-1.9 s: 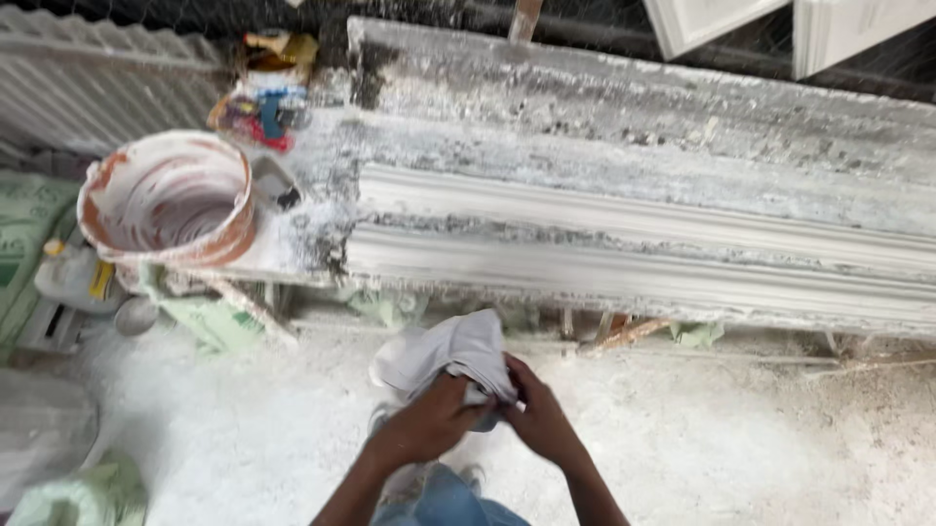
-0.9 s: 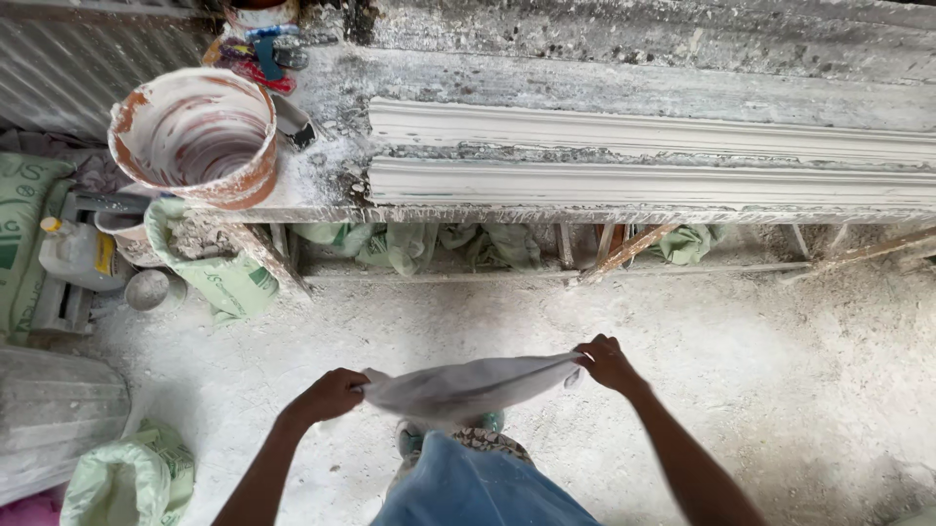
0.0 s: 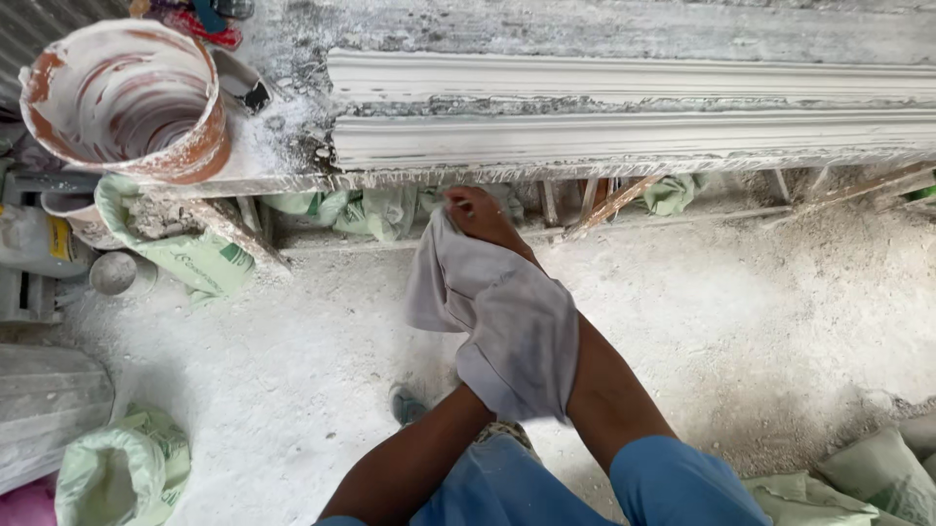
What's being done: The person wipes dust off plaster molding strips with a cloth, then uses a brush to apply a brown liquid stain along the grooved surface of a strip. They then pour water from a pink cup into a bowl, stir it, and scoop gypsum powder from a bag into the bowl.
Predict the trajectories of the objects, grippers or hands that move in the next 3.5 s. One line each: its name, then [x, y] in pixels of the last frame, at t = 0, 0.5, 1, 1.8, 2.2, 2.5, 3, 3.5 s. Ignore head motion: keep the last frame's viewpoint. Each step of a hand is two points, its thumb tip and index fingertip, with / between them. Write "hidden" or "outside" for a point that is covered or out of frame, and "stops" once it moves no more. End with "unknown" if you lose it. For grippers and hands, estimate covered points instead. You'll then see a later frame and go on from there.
grey cloth: [500, 314] [479, 256] [485, 307] [471, 356] [428, 350] [446, 228] [437, 287] [421, 296]
left hand: [564, 335]/[562, 328] [514, 238]/[502, 237] [505, 310]/[506, 294] [480, 337]/[489, 315] [454, 357]/[460, 325] [514, 343]/[545, 314] [456, 169]/[462, 152] [425, 219]/[418, 203]
right hand: [435, 200]/[431, 183] [516, 223]/[480, 227] [457, 310]/[446, 286] [436, 340]/[422, 320] [512, 314]/[502, 282] [506, 318]/[501, 269] [442, 255]/[440, 223] [426, 227]/[393, 206]

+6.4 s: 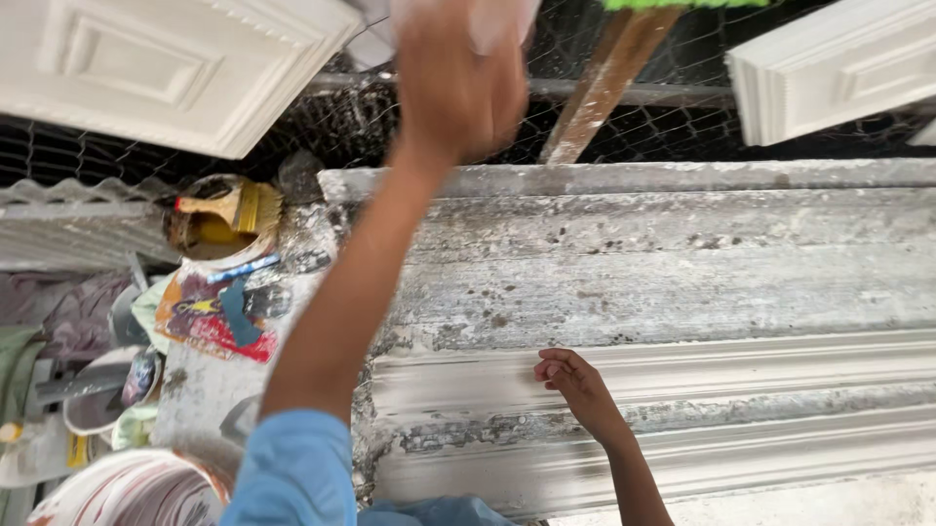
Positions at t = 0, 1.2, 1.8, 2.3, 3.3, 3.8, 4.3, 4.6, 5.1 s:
long brown grooved molding mold: [658, 289] [617, 296] [629, 301] [650, 300] [577, 298] [550, 305] stops
white plaster molding strip: [658, 373] [658, 373] [658, 373] [658, 373] [658, 373] [658, 373] [615, 370] [615, 375] [625, 374]
left hand: [499, 126]/[508, 94] [430, 338]/[435, 335] [407, 352]/[411, 342] [432, 325]/[428, 311] [348, 298]/[340, 313] [338, 408]/[338, 406] [379, 413]/[377, 397] [377, 406]/[383, 398] [383, 405]/[380, 411]
right hand: [553, 367]/[541, 358] [673, 321]/[653, 324] [628, 320]/[613, 337] [638, 316]/[648, 329] [555, 325]/[591, 293] [544, 337]/[545, 318] [494, 358]/[494, 344] [498, 347]/[500, 339] [498, 342]/[502, 340]

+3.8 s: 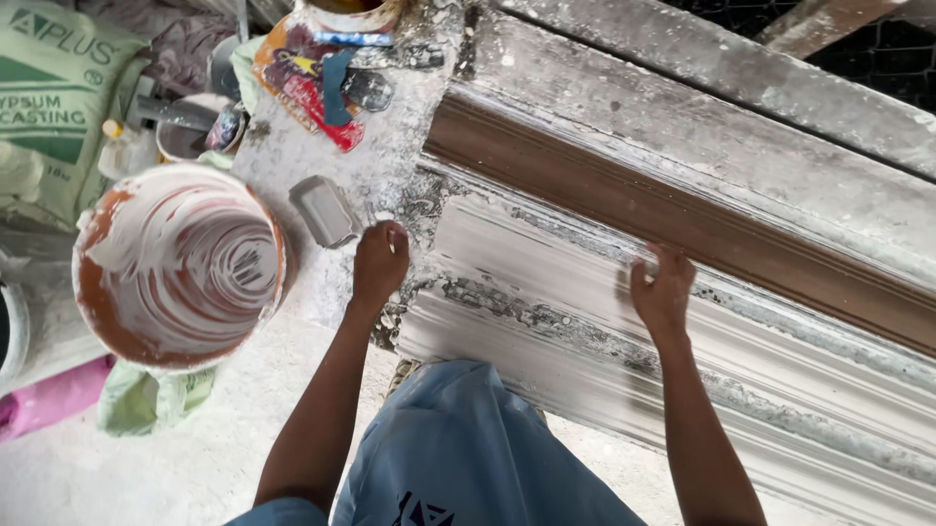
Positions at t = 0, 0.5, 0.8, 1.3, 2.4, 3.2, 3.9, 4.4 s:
long brown grooved molding mold: [680, 222] [680, 222] [680, 222] [680, 222] [721, 234] [705, 253] [700, 263] [700, 263]
white plaster molding strip: [687, 324] [692, 325] [691, 332] [701, 333] [686, 344] stops
left hand: [404, 228]/[404, 227] [438, 253]/[440, 238] [438, 246]/[446, 241] [444, 247]/[441, 251] [454, 113]/[432, 106] [448, 136]/[420, 118] outside outside
right hand: [637, 257]/[649, 238] [573, 253]/[579, 240] [583, 245]/[587, 239] [587, 240]/[589, 240] [626, 237]/[653, 211] [646, 246]/[668, 228] [559, 198]/[572, 172] [527, 182]/[537, 160]

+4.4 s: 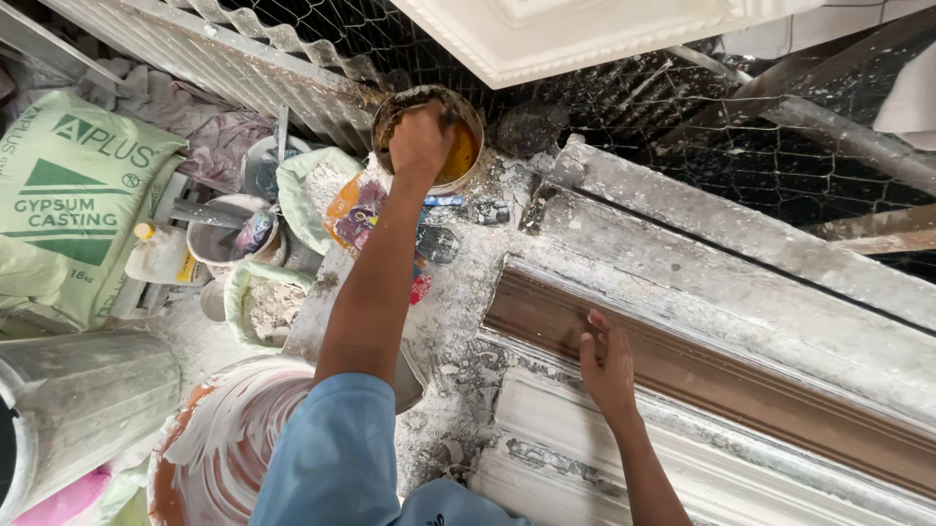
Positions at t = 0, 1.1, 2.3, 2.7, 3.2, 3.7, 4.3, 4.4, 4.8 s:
wooden paintbrush with black-tipped handle: [436, 117] [385, 151] outside outside outside outside outside outside outside
left hand: [448, 129]/[440, 117] [375, 128]/[373, 118] [839, 486]/[877, 496] outside outside outside outside outside outside
right hand: [589, 335]/[597, 313] [634, 377]/[642, 357] [754, 498]/[756, 481] outside outside outside outside outside outside

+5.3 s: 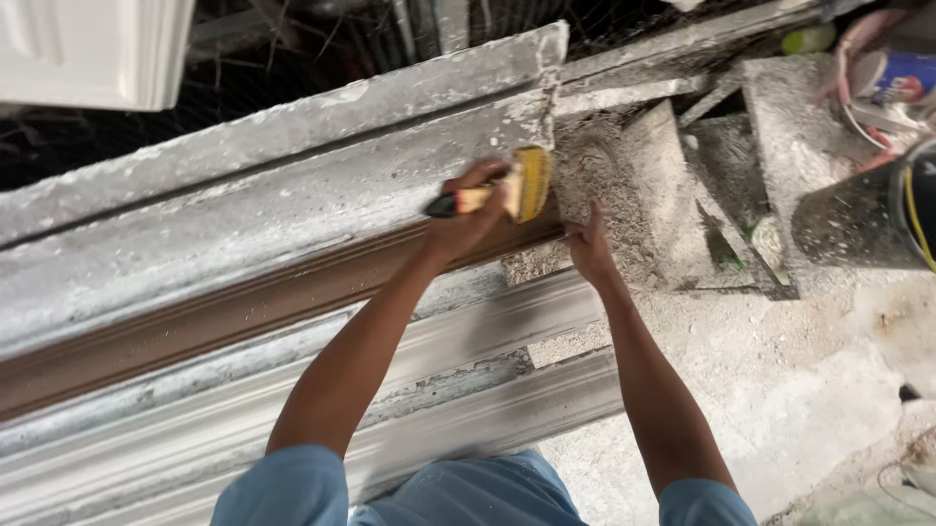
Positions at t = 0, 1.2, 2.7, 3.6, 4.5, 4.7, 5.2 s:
wooden paintbrush with black-tipped handle: [497, 193] [559, 234] outside outside outside outside outside
left hand: [507, 191]/[509, 169] [554, 251]/[544, 243] outside outside outside outside outside
right hand: [568, 224]/[591, 182] [611, 316]/[611, 297] [3, 450]/[12, 414] outside outside outside outside

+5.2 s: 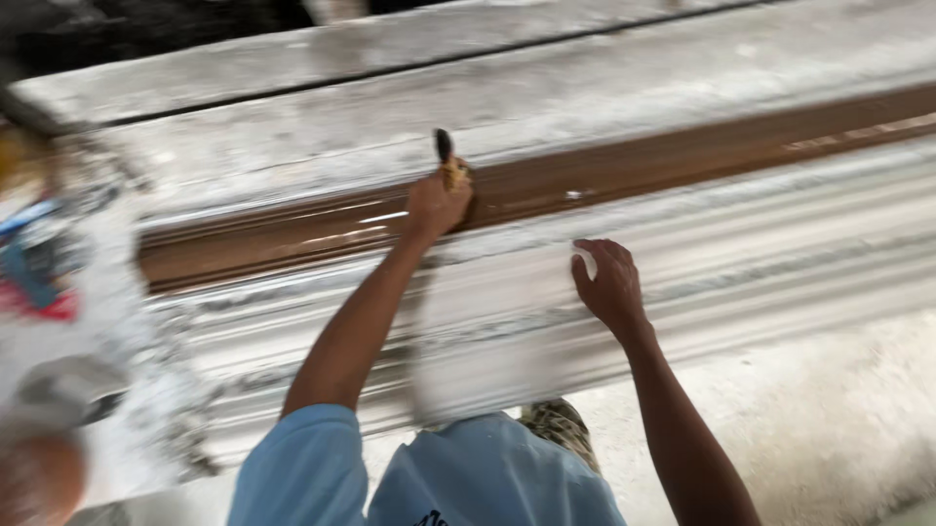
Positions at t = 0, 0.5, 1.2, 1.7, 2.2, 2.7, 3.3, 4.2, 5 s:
wooden paintbrush with black-tipped handle: [449, 161] [679, 116] outside outside outside outside outside [630, 111] [312, 183]
left hand: [467, 179]/[463, 160] [695, 131]/[683, 107] outside outside outside outside outside [634, 137]/[619, 112] [319, 204]/[302, 182]
right hand: [578, 256]/[580, 241] [822, 256]/[824, 242] outside outside outside outside outside [781, 154]/[766, 145] [486, 210]/[477, 200]

